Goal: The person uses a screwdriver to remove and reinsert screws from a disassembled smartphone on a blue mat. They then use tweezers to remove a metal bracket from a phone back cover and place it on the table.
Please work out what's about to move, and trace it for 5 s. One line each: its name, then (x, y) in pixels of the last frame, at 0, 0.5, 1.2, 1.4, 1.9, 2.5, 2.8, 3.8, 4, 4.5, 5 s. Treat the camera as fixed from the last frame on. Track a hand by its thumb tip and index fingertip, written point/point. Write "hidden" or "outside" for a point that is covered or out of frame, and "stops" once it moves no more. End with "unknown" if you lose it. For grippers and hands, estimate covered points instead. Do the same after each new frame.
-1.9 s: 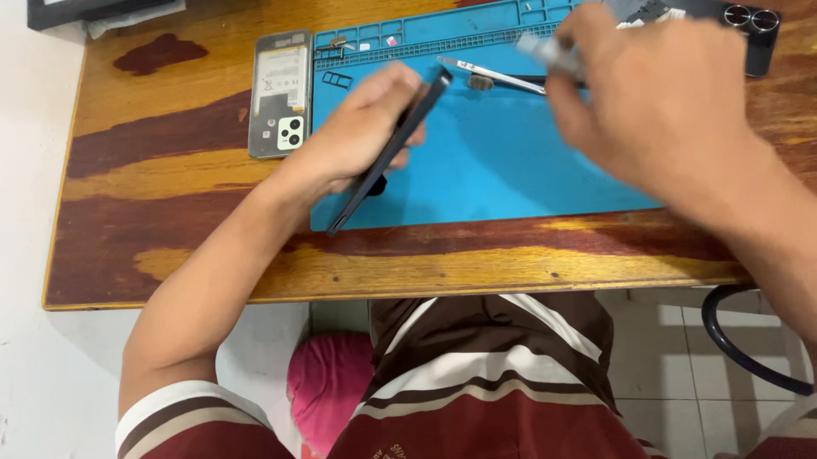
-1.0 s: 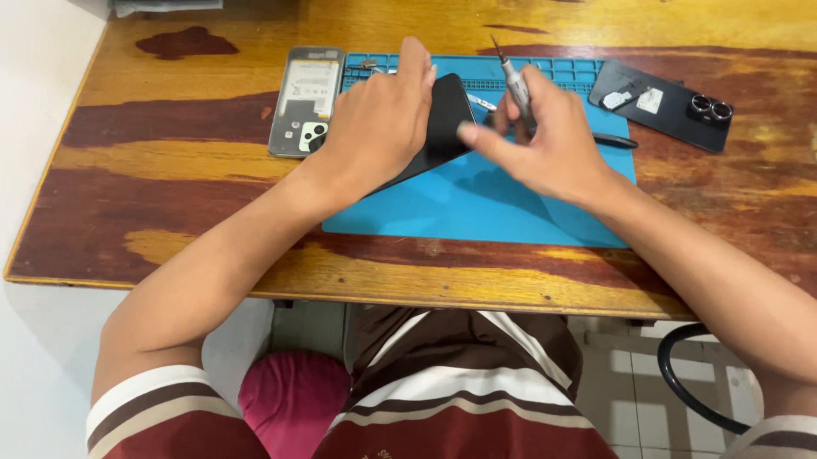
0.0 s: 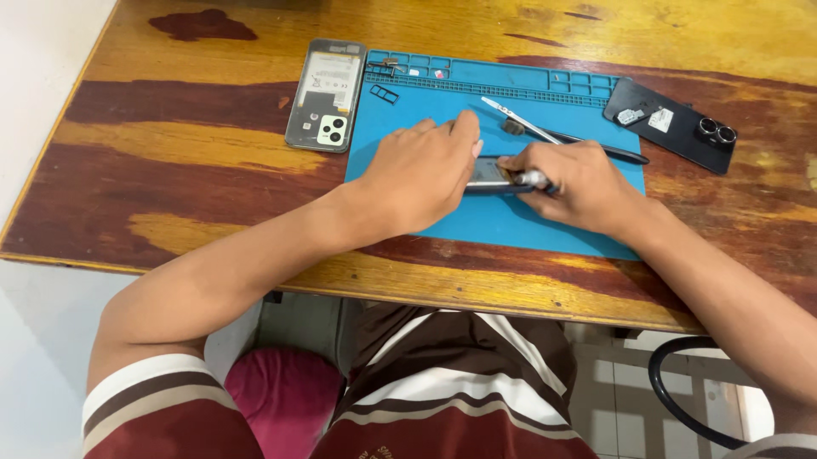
opened black smartphone: (462, 175) (466, 183) (452, 184) (449, 185) (446, 184) (458, 192) stops
gray precision screwdriver: (536, 180) (544, 166) (545, 151) (540, 152) (540, 149) (550, 163) (535, 166) (547, 147) (557, 160) (542, 165) (559, 160)
left hand: (474, 150)/(458, 142) (479, 173)/(473, 158) (469, 200)/(493, 169) (459, 200)/(486, 167) (418, 175)/(401, 164) (413, 148)/(404, 147) (471, 98)/(468, 117) (454, 111)/(453, 140) (450, 118)/(451, 140) (454, 133)/(456, 148) (460, 140)/(456, 149)
right hand: (518, 193)/(511, 171) (536, 197)/(540, 169) (526, 226)/(544, 164) (522, 225)/(529, 155) (516, 224)/(522, 159) (521, 231)/(547, 174) (512, 196)/(551, 163) (537, 163)/(542, 129) (529, 168)/(537, 135) (531, 179)/(536, 150) (534, 169)/(565, 141)

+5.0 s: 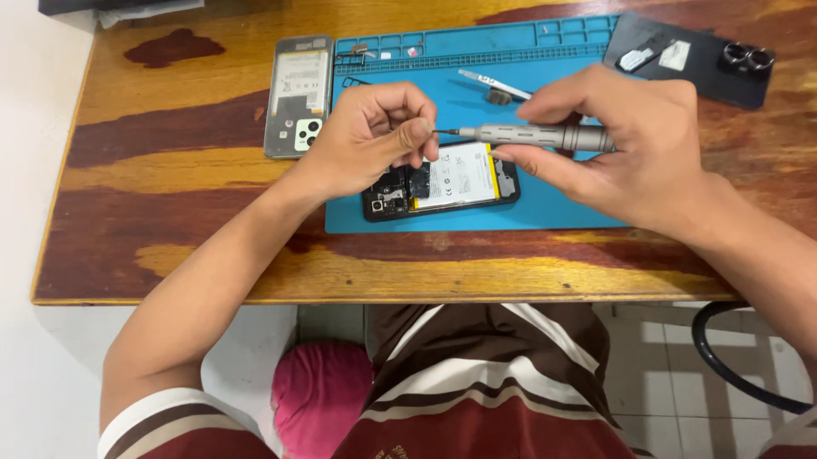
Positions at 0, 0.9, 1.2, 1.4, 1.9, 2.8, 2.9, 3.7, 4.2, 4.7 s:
gray precision screwdriver: (534, 135) outside (380, 8) (354, 70) (350, 99) (346, 122) (352, 119) (348, 128) (351, 126) (350, 109)
left hand: (427, 127)/(429, 136) (340, 56)/(347, 62) (363, 107)/(355, 103) (368, 140)/(364, 129) (368, 154)/(348, 154) (367, 161)/(358, 137) (353, 151)/(358, 127) (369, 108)/(374, 83) (405, 100)/(392, 89) (396, 100)/(394, 81)
right hand: (507, 149)/(536, 113) (393, 9)/outside (370, 40)/outside (352, 99)/(342, 13) (353, 130)/(317, 52) (349, 114)/(322, 96) (357, 111)/(333, 89) (349, 127)/(345, 110) (349, 133)/(328, 112) (352, 124)/(315, 90)

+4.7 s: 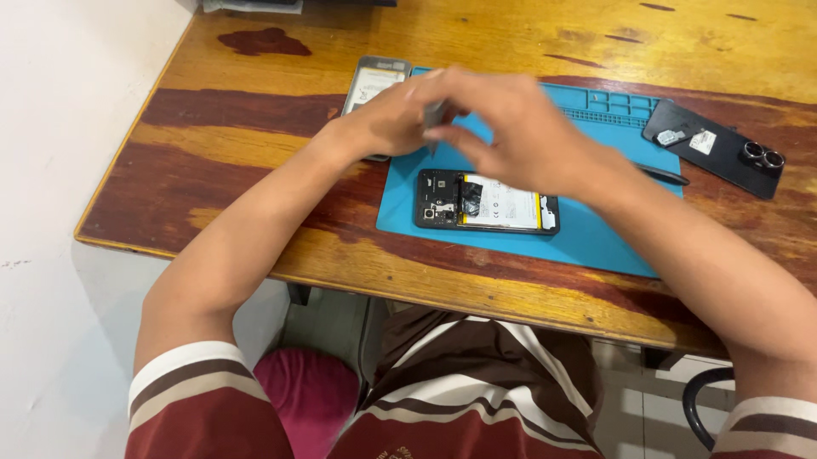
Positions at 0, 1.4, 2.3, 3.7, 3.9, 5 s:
gray precision screwdriver: (433, 122) (529, 12) (529, 14) (521, 20) (514, 26) (421, 173)
left hand: (451, 128)/(454, 111) (456, 65)/(459, 95) (451, 58)/(461, 86) (448, 59)/(459, 69) (459, 77)/(458, 87) (410, 225)/(413, 205)
right hand: (428, 136)/(411, 101) (536, 25)/(543, 0) (534, 19)/(545, 4) (545, 38)/(563, 13) (546, 33)/(566, 6) (420, 182)/(401, 143)

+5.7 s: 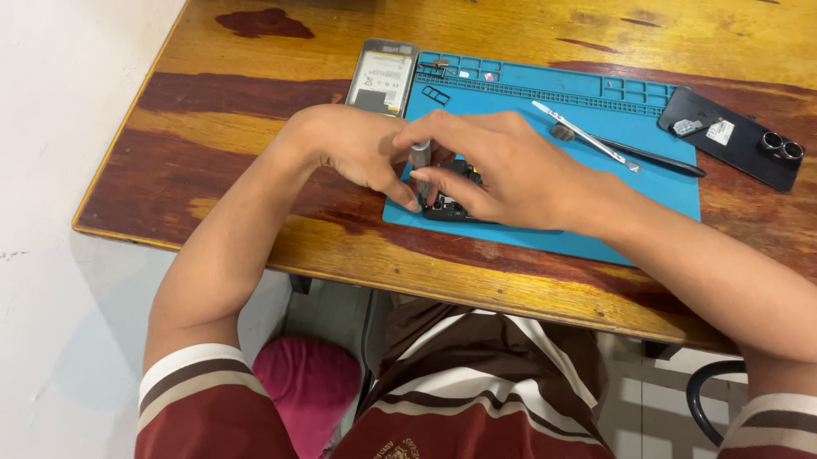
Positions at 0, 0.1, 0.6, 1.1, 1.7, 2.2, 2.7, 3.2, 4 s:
left hand: (412, 212)/(424, 194) (415, 214)/(427, 197) (415, 210)/(419, 183) (406, 208)/(421, 193) (393, 223)/(415, 207) (395, 225)/(414, 211) (396, 219)/(409, 205) (393, 215)/(413, 201) (403, 208)/(398, 183)
right hand: (423, 178)/(400, 143) (425, 176)/(401, 140) (425, 180)/(402, 143) (421, 182)/(401, 145) (427, 181)/(402, 141) (434, 175)/(413, 134) (432, 176)/(412, 136) (431, 177)/(411, 136) (428, 189)/(416, 156)

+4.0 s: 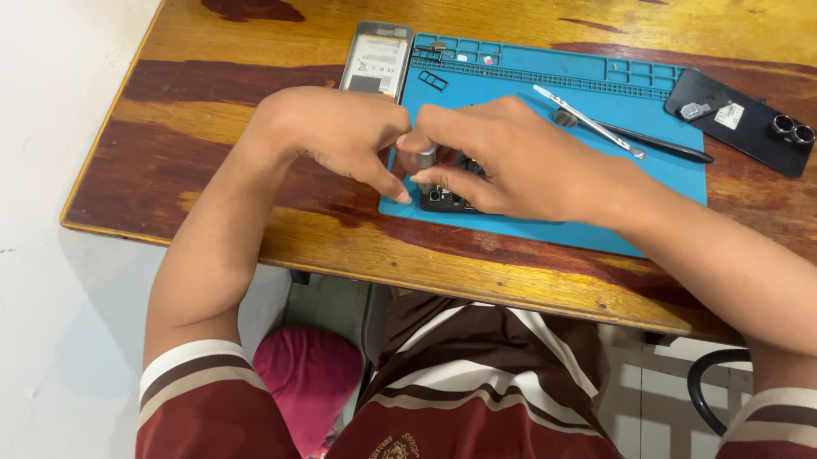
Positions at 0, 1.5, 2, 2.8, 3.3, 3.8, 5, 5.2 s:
gray precision screwdriver: (426, 161) hidden hidden outside (563, 23) (550, 24) (551, 15) (547, 8)
left hand: (401, 203)/(395, 176) (463, 110)/(468, 101) (475, 106)/(467, 98) (467, 66)/(454, 76) (464, 32)/(465, 73) (464, 34)/(466, 76) (456, 25)/(461, 70) (457, 26)/(456, 72)

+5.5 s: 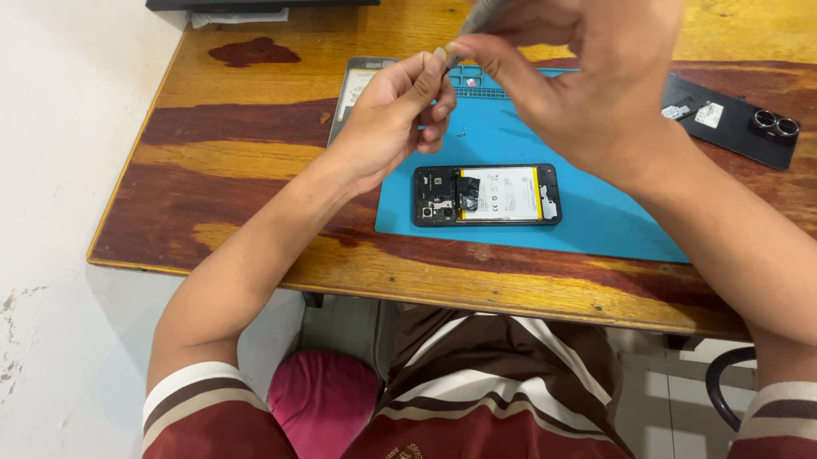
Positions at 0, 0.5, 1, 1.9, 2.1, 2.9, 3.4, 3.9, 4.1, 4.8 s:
gray precision screwdriver: (475, 23) (467, 34) (429, 108) (427, 119) (427, 116) (431, 130) (428, 129) (422, 132) (427, 129) (499, 40)
left hand: (436, 58)/(441, 95) (428, 126)/(439, 121) (416, 208)/(440, 161) (417, 207)/(433, 155) (417, 207)/(435, 157) (417, 173)/(429, 156) (440, 124)/(445, 103) (439, 138)/(438, 120) (436, 129)/(437, 117) (442, 66)/(444, 95)
right hand: (485, 44)/(512, 23) (468, 56)/(493, 31) (427, 131)/(425, 80) (428, 145)/(423, 96) (429, 142)/(425, 96) (428, 121)/(436, 99) (421, 131)/(433, 107) (420, 152)/(422, 116) (425, 150)/(425, 106) (496, 66)/(497, 28)

